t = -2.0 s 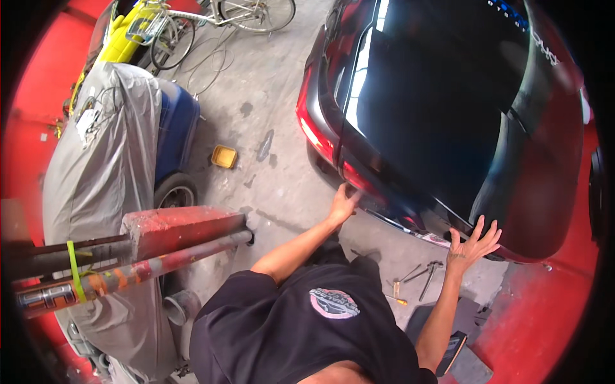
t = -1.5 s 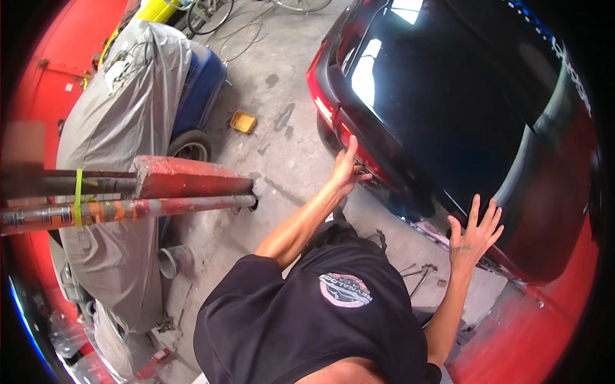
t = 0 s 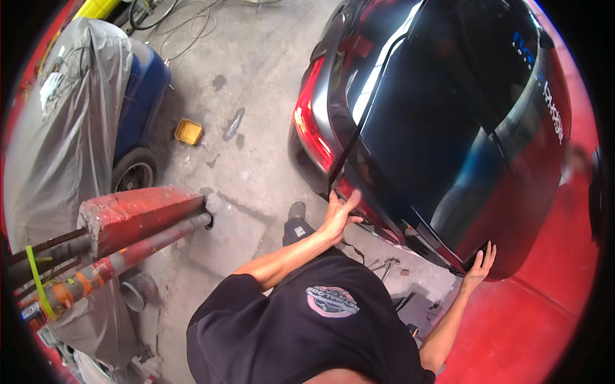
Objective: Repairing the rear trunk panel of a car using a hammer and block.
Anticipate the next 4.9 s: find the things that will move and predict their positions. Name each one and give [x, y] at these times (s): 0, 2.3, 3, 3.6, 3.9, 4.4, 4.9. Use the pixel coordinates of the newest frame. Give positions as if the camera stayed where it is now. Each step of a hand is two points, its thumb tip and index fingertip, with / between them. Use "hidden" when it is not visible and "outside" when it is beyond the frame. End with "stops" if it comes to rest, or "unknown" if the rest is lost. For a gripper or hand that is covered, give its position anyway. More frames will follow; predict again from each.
black car trunk lid: [418, 187] [523, 235] [547, 346] [572, 298] [576, 285] hidden [570, 288]
left hand: [354, 192]/[345, 185] [457, 378]/[476, 371] unknown

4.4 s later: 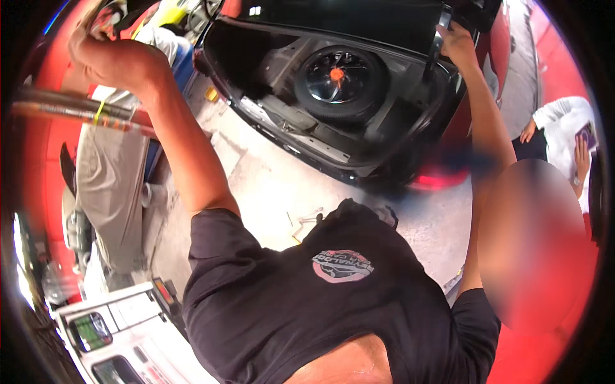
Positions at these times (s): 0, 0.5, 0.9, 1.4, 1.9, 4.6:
black car trunk lid: [135, 14] outside outside [391, 6] [417, 40] [350, 66]
left hand: [86, 30]/[106, 18] [72, 65]/[96, 26] [105, 139]/[104, 91] [399, 73]/outside [462, 51]/outside unknown
right hand: [439, 29]/[449, 26] [432, 31]/[430, 31] [433, 32]/[427, 31] [406, 22]/[414, 35] [400, 19]/[400, 27] [374, 39]/[375, 42]

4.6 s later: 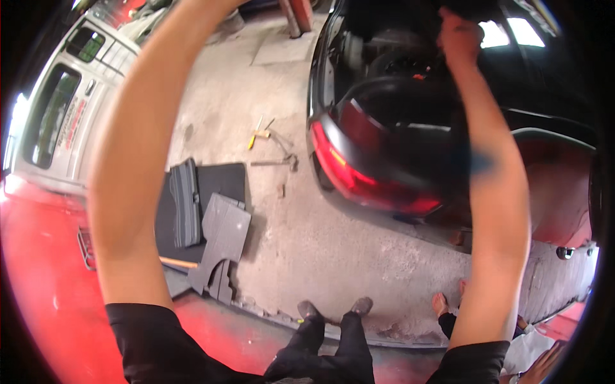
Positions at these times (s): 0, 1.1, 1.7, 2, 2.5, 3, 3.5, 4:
black car trunk lid: [394, 14] outside outside outside outside [355, 6] [383, 67] [374, 69]
right hand: [437, 18]/[441, 27] [421, 21]/[425, 12] [424, 18]/[430, 9] [421, 16]/[429, 4] [446, 79]/[453, 64] [491, 174]/[521, 171] [486, 176]/[519, 167] [498, 168]/[520, 162]

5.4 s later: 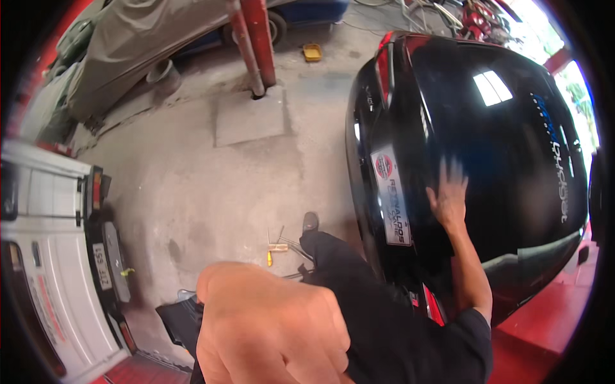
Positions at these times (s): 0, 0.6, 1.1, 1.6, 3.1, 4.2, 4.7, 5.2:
black car trunk lid: [428, 182] [423, 137] [414, 122] [415, 120] [428, 133] [421, 167] [395, 189] [393, 186]
left hand: outside outside [364, 84]/[369, 91] [396, 105]/[391, 131] [373, 135]/[368, 144] [331, 173]/[330, 177] [369, 166]/[370, 173] [371, 163]/[370, 175]
right hand: [432, 191]/[447, 160] [434, 173]/[447, 137] [425, 166]/[445, 140] [428, 159]/[446, 137] [431, 168]/[456, 177] [433, 200]/[464, 207] unknown

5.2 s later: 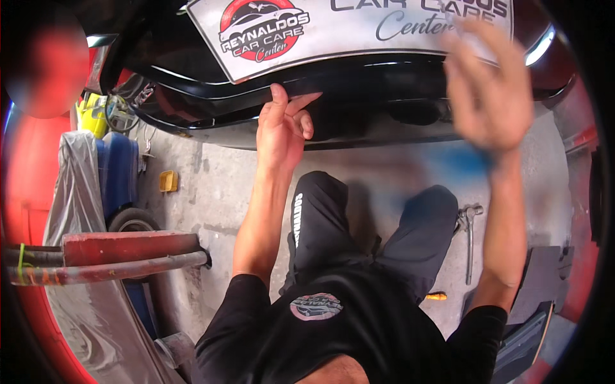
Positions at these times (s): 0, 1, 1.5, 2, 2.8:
black car trunk lid: [332, 29] [127, 29] hidden hidden hidden
left hand: [266, 86]/[306, 94] [361, 35]/[366, 35] [363, 42]/[372, 38] [372, 48]/[374, 43] unknown

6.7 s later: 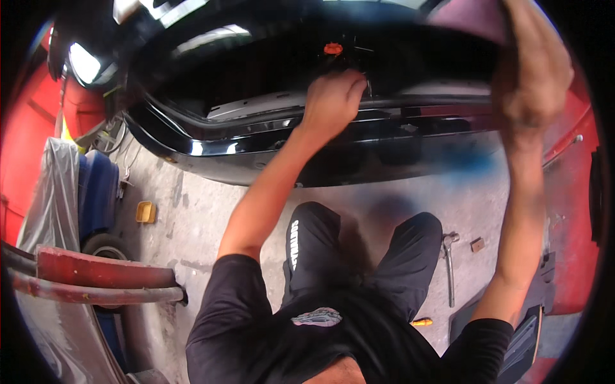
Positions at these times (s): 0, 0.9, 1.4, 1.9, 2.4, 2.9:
black car trunk lid: hidden [359, 41] [369, 54] [370, 33] [330, 50] [326, 31]
hammer: [445, 246] [445, 246] [445, 246] [445, 246] [441, 266] [461, 268]
left hand: [366, 88]/[365, 86] [322, 132]/[320, 109] [323, 132]/[326, 116] [316, 124]/[313, 105] [316, 133]/[319, 115] [307, 131]/[312, 110]

